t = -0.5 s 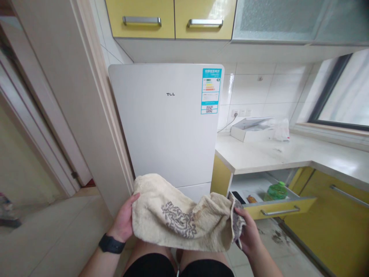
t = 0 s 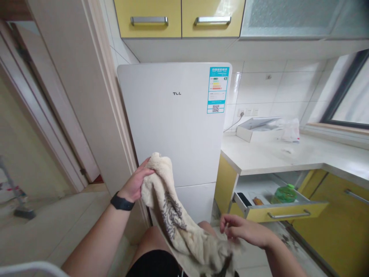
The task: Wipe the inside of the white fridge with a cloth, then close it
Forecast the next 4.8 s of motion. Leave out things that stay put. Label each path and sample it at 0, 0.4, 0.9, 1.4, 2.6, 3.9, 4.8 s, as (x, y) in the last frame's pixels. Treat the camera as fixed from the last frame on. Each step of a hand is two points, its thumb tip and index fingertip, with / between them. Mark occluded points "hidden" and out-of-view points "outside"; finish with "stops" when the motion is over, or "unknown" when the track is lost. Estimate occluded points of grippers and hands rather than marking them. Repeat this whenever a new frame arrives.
brown and cream patterned towel: (178, 222) (178, 186) (162, 175) (167, 175) (213, 161) (206, 188) (198, 175)
left hand: (155, 172)/(155, 159) (178, 143)/(185, 136) (172, 137)/(184, 134) (173, 134)/(184, 131) (181, 179)/(184, 185) (175, 168)/(175, 165) (162, 140)/(162, 142)
right hand: (230, 234)/(225, 232) (196, 195)/(186, 182) (167, 197)/(167, 185) (168, 188)/(169, 183) (212, 126)/(209, 126) (239, 148)/(234, 145) (238, 143)/(241, 144)

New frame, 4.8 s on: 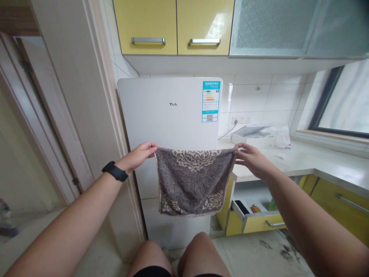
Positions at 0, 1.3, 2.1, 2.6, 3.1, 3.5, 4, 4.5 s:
brown and cream patterned towel: (194, 180) (187, 229) (182, 204) (188, 211) (192, 209) (198, 200) (190, 204) (183, 215)
left hand: (159, 147)/(159, 148) (155, 204)/(152, 201) (160, 200)/(157, 195) (156, 213)/(152, 209) unknown
right hand: (231, 149)/(233, 149) (207, 191)/(211, 183) (208, 184)/(206, 177) (200, 174)/(197, 172) (200, 173)/(197, 171) (199, 171)/(196, 168) (216, 178)/(213, 175) (212, 207)/(214, 207)

